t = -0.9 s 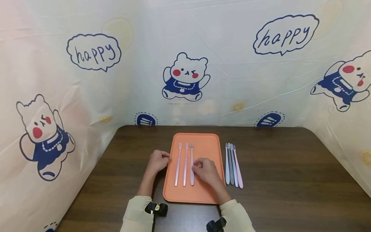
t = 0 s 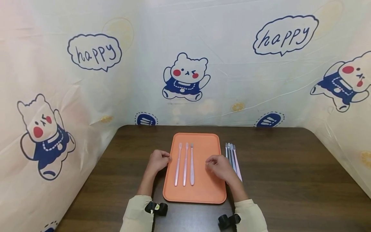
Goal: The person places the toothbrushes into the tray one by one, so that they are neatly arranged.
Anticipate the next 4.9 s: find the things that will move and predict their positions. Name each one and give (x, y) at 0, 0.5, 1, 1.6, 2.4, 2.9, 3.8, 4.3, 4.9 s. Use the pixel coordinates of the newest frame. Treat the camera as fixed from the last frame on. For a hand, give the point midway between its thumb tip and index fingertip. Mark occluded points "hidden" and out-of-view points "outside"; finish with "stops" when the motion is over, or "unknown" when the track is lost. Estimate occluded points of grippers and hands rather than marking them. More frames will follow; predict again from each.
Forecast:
right hand: (201, 164) (210, 161) (224, 161) (237, 167) (236, 171) (236, 171) (238, 170) (236, 167) (227, 164)

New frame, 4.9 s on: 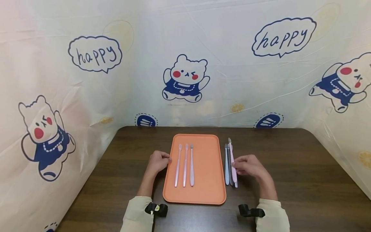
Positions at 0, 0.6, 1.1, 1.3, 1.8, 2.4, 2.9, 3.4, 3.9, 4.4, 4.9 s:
pink toothbrush with wide handle: (232, 161) (225, 160) (221, 160) (219, 160) (213, 161) (208, 162) (206, 163) (203, 164) (201, 165) (200, 166) (198, 167)
right hand: (227, 165) (220, 164) (216, 164) (213, 164) (208, 164) (203, 165) (201, 166) (198, 167) (196, 167) (194, 169) (193, 169)

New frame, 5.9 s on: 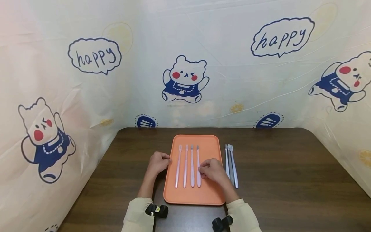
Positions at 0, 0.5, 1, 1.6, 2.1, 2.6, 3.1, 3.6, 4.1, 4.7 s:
right hand: (194, 169) (197, 166) (203, 163) (212, 161) (220, 160) (228, 160) (230, 166) (230, 167) (231, 169) (231, 171)

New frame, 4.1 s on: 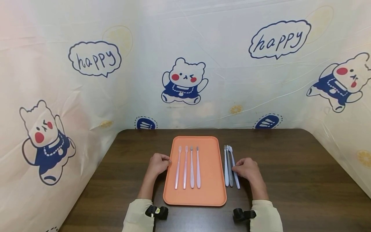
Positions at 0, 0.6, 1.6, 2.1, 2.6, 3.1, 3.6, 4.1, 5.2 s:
light blue slim toothbrush: (235, 168) (236, 169) (236, 166) (236, 163) (232, 162) (229, 162) (225, 162) (221, 162) (212, 162)
right hand: (230, 170) (230, 171) (232, 168) (231, 165) (227, 165) (223, 164) (219, 164) (216, 163) (208, 163)

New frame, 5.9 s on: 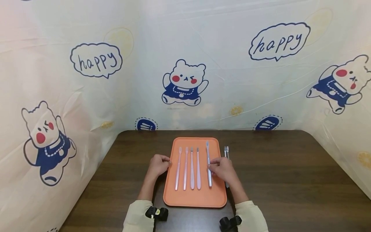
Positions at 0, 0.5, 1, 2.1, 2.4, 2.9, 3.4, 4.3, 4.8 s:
gray toothbrush: (228, 153) (228, 153) (228, 153) (228, 153) (228, 153) (228, 153) (228, 153) (232, 168) (234, 168)
right hand: (204, 166) (200, 167) (198, 168) (202, 166) (204, 165) (213, 161) (220, 162) (226, 168) (226, 170)

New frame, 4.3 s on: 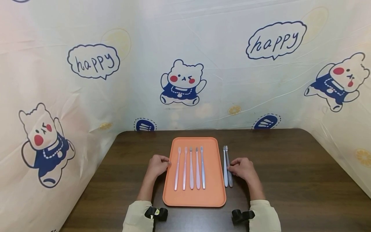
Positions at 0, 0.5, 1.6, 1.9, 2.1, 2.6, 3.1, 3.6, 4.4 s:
gray toothbrush: (229, 168) (230, 167) (232, 167) (230, 165) (227, 164) (221, 165) (219, 166) (217, 166) (212, 167)
right hand: (225, 168) (225, 169) (227, 169) (225, 167) (222, 166) (216, 167) (213, 167) (211, 167) (207, 168)

